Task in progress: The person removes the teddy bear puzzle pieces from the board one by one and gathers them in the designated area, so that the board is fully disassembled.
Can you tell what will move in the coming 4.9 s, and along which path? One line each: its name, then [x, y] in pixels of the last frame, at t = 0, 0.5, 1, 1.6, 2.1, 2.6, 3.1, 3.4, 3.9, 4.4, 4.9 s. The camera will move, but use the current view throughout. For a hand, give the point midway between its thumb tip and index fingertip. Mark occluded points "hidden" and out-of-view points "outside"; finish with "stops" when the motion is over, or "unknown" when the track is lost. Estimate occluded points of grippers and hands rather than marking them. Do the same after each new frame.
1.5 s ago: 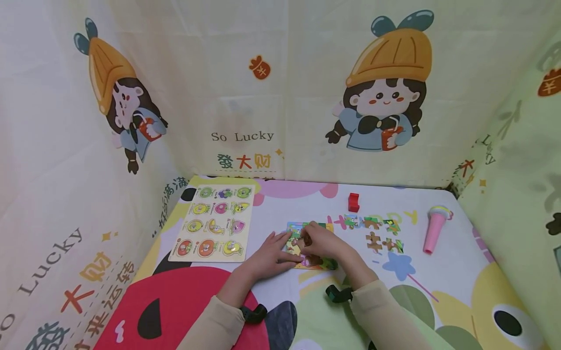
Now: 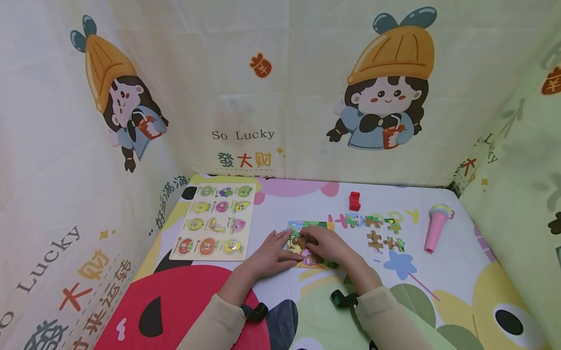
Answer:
brown and green puzzle edge piece: [298, 239] [303, 238] [332, 235] [354, 237] stops
right hand: [302, 242] [307, 238] [333, 235] [362, 239] [362, 241] [336, 250] [323, 259] stops

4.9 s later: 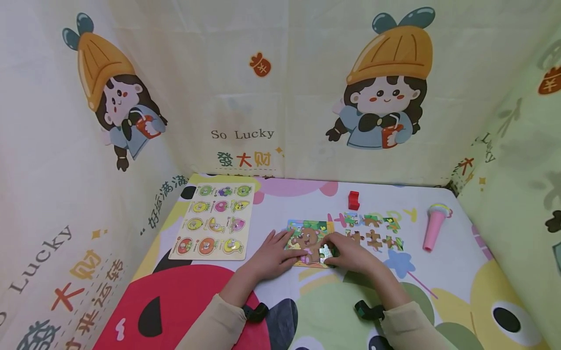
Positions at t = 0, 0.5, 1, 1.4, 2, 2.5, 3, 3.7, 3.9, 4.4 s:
green leafy puzzle corner piece: [326, 253] [326, 255] [326, 255] [328, 253] [359, 253] [382, 257] [396, 262] stops
right hand: [323, 257] [325, 257] [327, 256] [330, 255] [363, 256] [387, 261] [399, 267] [403, 268] [397, 263] [356, 248]

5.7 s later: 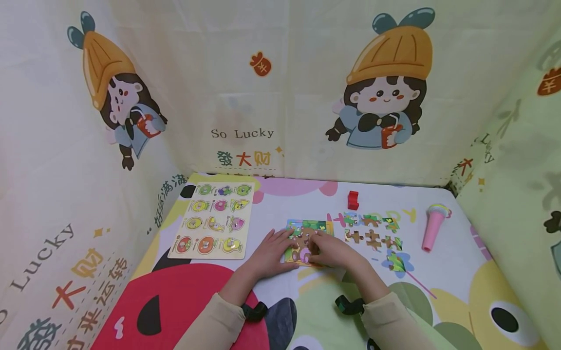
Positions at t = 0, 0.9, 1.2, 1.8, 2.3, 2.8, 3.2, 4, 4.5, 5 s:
pink and brown puzzle piece: [307, 256] [307, 255] [307, 255] [309, 253] [311, 249] [326, 249] [356, 252] [372, 258] stops
right hand: [309, 258] [310, 256] [311, 258] [314, 256] [315, 254] [334, 253] [364, 257] [379, 264] [373, 261] [332, 247]

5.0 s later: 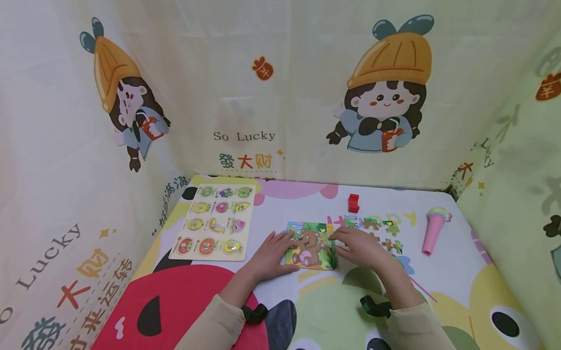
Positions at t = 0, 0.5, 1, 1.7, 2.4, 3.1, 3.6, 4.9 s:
green and brown puzzle corner piece: [293, 258] [293, 258] [293, 258] [292, 256] [293, 255] [296, 254] [312, 250] [355, 259]
right hand: [333, 249] [303, 252] [293, 255] [294, 255] [294, 255] [297, 252] [315, 249] [358, 260]

